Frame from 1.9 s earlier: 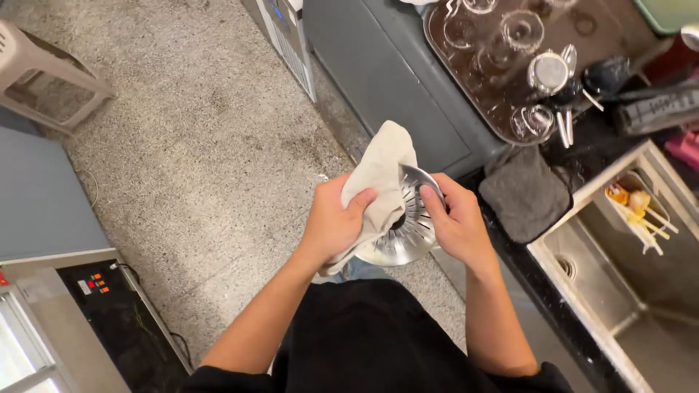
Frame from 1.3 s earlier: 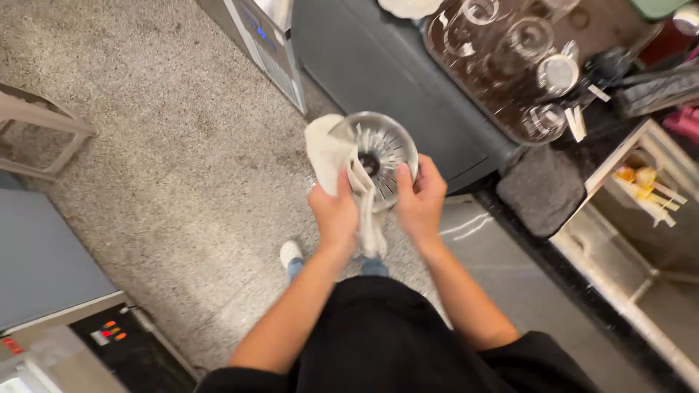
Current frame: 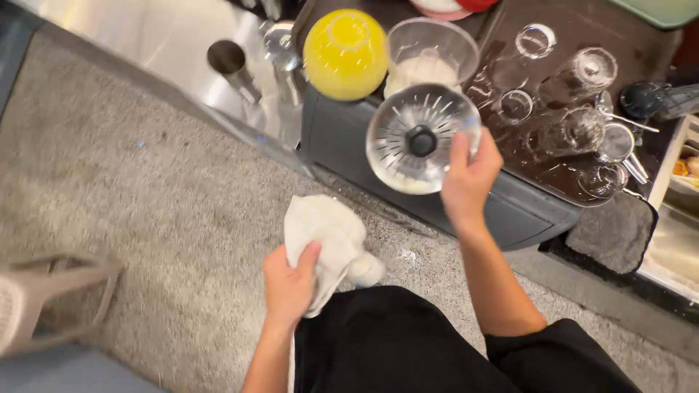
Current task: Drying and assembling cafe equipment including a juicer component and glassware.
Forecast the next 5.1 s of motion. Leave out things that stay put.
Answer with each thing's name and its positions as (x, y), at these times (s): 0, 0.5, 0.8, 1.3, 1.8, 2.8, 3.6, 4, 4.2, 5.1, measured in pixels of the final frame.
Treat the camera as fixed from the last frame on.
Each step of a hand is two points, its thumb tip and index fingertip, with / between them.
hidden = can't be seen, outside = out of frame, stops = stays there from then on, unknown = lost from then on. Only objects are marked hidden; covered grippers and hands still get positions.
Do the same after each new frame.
white drying cloth: (325, 242) (303, 184) (305, 157) (314, 156) (315, 157) (341, 230) outside outside outside outside
slotted steel juicer strainer: (422, 139) (435, 72) (429, 68) (419, 74) (410, 75) (425, 212) outside outside outside outside
clear juicer bowl with spout: (433, 57) (433, 57) (433, 57) (433, 57) (409, 79) (417, 198) outside outside outside outside
left hand: (312, 242)/(316, 240) (301, 177)/(306, 180) (308, 151)/(314, 156) (317, 147)/(323, 152) (321, 147)/(325, 154) (376, 218)/(398, 203) outside outside outside outside
right hand: (461, 130)/(455, 130) (463, 51)/(473, 45) (449, 44)/(456, 34) (430, 61)/(433, 34) (400, 94)/(407, 74) (420, 228)/(430, 194) outside outside outside outside

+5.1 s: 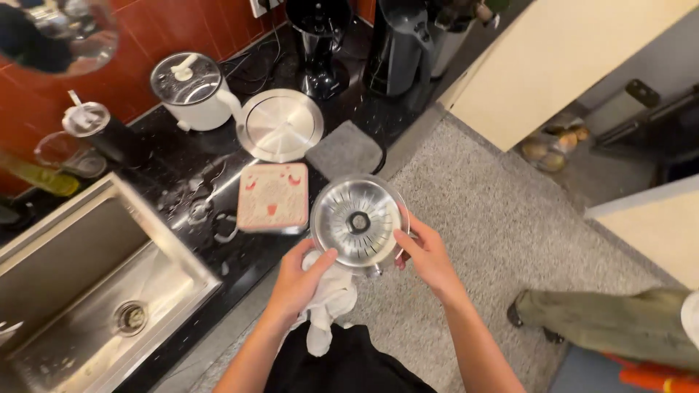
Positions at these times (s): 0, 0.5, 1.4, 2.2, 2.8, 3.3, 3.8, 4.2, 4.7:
white drying cloth: (328, 299) (422, 150) (450, 92) (447, 90) (464, 103) (464, 126) (386, 225) (341, 297) (265, 360)
slotted steel juicer strainer: (358, 222) (415, 90) (353, 40) (355, 32) (338, 12) (338, 12) (338, 12) (338, 12) hidden
clear juicer bowl with spout: (360, 229) (422, 92) (367, 38) (367, 29) (356, 13) (356, 13) (356, 13) hidden hidden
left hand: (335, 252)/(335, 246) (414, 115)/(395, 106) (435, 60)/(393, 63) (435, 58)/(396, 59) (442, 77)/(407, 86) (435, 107)/(403, 118) (355, 207)/(325, 214) (304, 287)/(279, 288) (235, 383)/outside
right hand: (397, 231)/(395, 204) (462, 91)/(449, 75) (402, 7)/outside (405, 44)/(389, 30) (404, 37)/(383, 8) (388, 40)/(360, 8) (358, 30)/outside (337, 38)/(331, 12) (257, 333)/(252, 344)

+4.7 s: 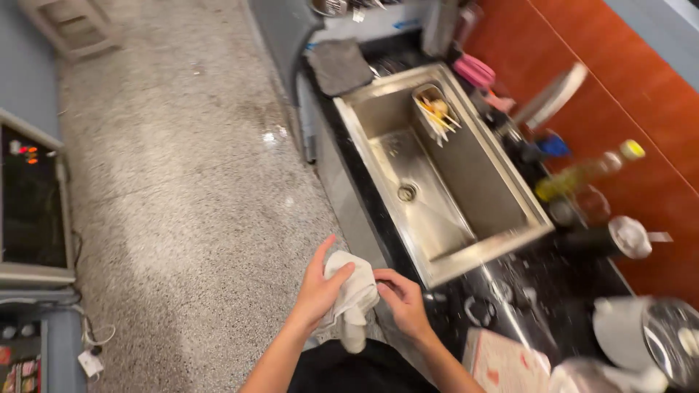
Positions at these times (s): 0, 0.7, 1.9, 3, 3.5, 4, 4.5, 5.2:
white drying cloth: (355, 293) (277, 181) (241, 56) outside outside outside outside hidden
left hand: (351, 267)/(338, 238) (240, 108)/(240, 94) outside outside outside outside outside outside
right hand: (379, 287)/(370, 278) (264, 130)/(264, 126) outside outside outside outside outside outside

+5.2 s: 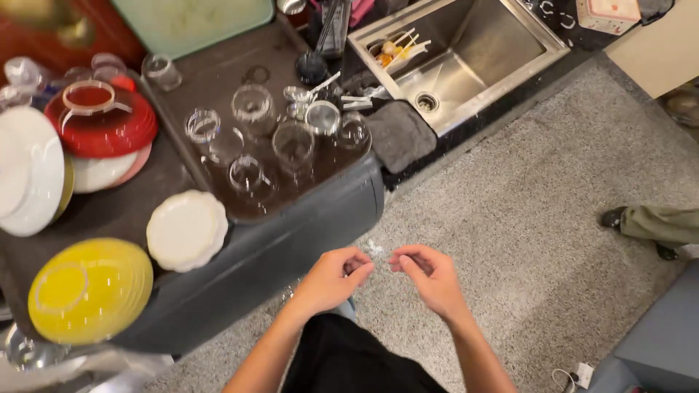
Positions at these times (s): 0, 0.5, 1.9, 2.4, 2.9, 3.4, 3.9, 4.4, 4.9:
large black reamer cone: (311, 68) (311, 68) outside (539, 48) (623, 61) (666, 65) outside outside (645, 1)
small black reamer cone: (327, 96) (327, 96) (387, 52) (459, 87) (552, 79) (613, 69) (657, 42) (648, 26) (599, 25)
left hand: (373, 268)/(371, 269) (377, 142)/(372, 140) (409, 53)/(379, 29) (484, 89)/(457, 74) (593, 77)/(562, 57) (657, 70)/(632, 50) (692, 35)/(675, 33) (685, 6)/(658, 18) (639, 9)/(608, 10)
right hand: (404, 260)/(396, 253) (391, 133)/(384, 132) (435, 4)/outside (527, 80)/(537, 54) (597, 92)/(637, 55) (646, 83)/(683, 59) (686, 42)/outside (680, 25)/outside (653, 18)/outside

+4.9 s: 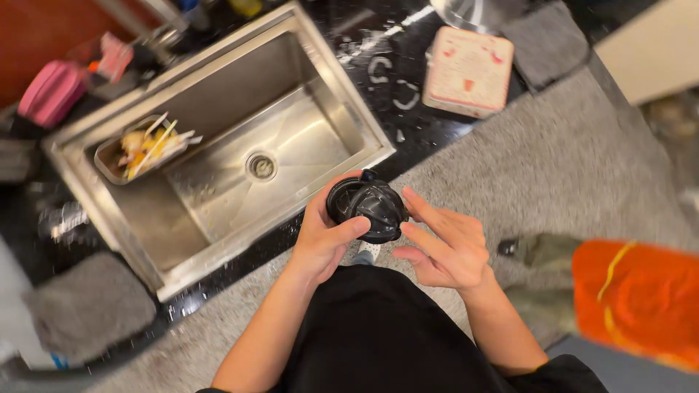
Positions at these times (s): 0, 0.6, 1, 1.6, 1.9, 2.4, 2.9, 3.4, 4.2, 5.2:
large black reamer cone: (377, 212) (237, 200) (133, 193) (154, 185) (197, 174) (317, 170) (482, 132) (673, 200) outside outside
left hand: (366, 222)/(363, 174) (237, 215)/(249, 168) (136, 210)/(169, 164) (161, 201)/(188, 162) (224, 191)/(214, 150) (333, 206)/(312, 136) (476, 179)/(449, 98) (645, 242)/(681, 162) outside outside
right hand: (388, 247)/(407, 220) (310, 186)/(311, 183) (275, 134)/(279, 124) (270, 134)/(278, 134) (255, 178)/(252, 148) (327, 203)/(335, 170) (455, 168)/(482, 121) (659, 219)/(661, 198) outside/(696, 184) outside

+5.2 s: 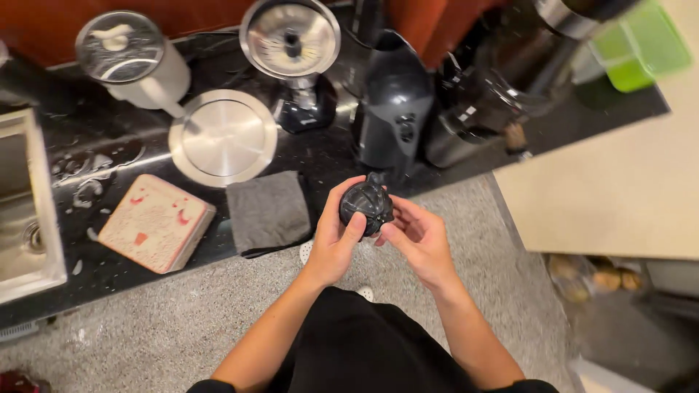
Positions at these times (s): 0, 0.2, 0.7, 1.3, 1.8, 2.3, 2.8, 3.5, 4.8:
large black reamer cone: (366, 206) (349, 164) (364, 40) outside outside outside outside outside hidden
black juicer press lever: hidden outside outside outside outside outside outside (323, 29) (336, 59)
left hand: (362, 215)/(363, 181) (340, 179)/(334, 146) (382, 84)/(351, 26) (366, 21)/outside (359, 39)/outside outside outside (395, 30)/(395, 23) (391, 48)/(390, 17)
right hand: (385, 228)/(382, 197) (364, 188)/(367, 160) (379, 94)/(383, 63) (400, 45)/(395, 0) (406, 51)/(396, 15) (409, 49)/(399, 21) (414, 50)/(403, 30) (418, 60)/(408, 43) (417, 58)/(408, 49)

